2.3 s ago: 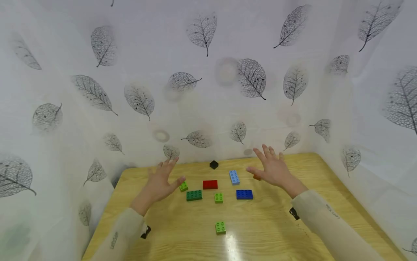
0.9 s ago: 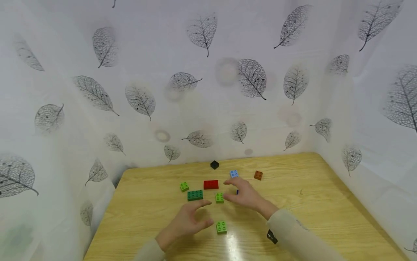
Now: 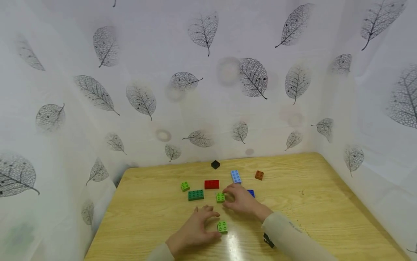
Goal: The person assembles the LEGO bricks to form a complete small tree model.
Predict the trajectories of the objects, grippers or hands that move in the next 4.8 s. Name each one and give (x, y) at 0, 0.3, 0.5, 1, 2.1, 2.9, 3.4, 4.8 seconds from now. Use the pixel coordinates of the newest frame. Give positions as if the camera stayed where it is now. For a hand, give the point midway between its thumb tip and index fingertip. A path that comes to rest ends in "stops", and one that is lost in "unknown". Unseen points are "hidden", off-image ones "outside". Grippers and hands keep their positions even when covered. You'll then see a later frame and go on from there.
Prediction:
lime green square brick: (220, 197) (220, 197) (220, 197) (220, 197) (223, 210) (222, 221) stops
right hand: (223, 199) (222, 199) (222, 198) (222, 198) (225, 210) (224, 222) (223, 224) (223, 226)

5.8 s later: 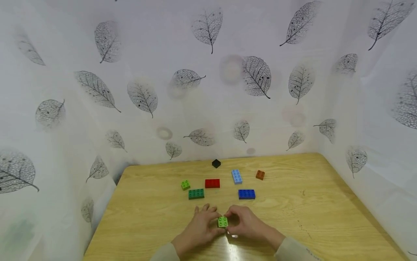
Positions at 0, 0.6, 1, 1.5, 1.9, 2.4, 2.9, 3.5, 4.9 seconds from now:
lime green square brick: (186, 185) (186, 185) (186, 185) (186, 185) (186, 185) (186, 185) (186, 185) (186, 184) (209, 199)
left hand: (224, 227) (224, 226) (216, 213) (189, 181) (185, 179) (184, 182) (184, 184) (185, 185) (209, 201)

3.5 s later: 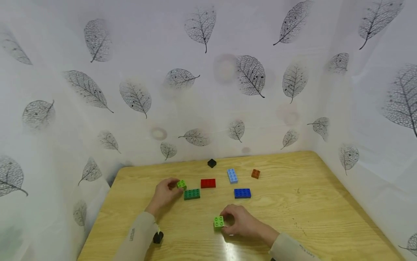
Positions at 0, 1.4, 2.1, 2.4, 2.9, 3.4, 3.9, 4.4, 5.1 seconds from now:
lime green square brick: (182, 185) (205, 200) (217, 214) (218, 218) stops
left hand: (180, 186) (205, 201) (217, 217) (218, 220) (219, 222) stops

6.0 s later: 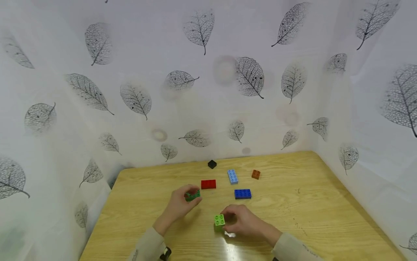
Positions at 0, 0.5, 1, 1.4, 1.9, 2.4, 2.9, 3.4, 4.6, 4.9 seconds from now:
dark green rectangular brick: (193, 195) (193, 195) (193, 195) (192, 195) (192, 195) (195, 195) (204, 204) (209, 215) (210, 219) (210, 219)
left hand: (200, 195) (192, 191) (191, 193) (192, 195) (191, 195) (195, 196) (204, 206) (209, 217) (210, 223) (209, 223)

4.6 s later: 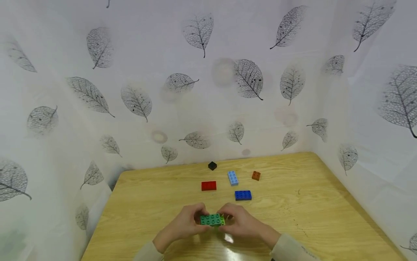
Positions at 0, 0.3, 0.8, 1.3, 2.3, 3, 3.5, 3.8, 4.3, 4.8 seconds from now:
right hand: (217, 224) (215, 223) (215, 224) (216, 224) (216, 225) (232, 206) (242, 193) (243, 194) (242, 196) (241, 197)

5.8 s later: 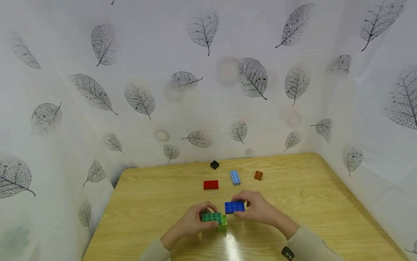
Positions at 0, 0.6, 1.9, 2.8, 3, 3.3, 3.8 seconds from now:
dark blue rectangular brick: (235, 207) (232, 215) stops
left hand: (217, 218) (217, 218) (217, 219) (217, 218) (217, 218) (218, 219) (210, 199)
right hand: (231, 210) (229, 217) (225, 219) stops

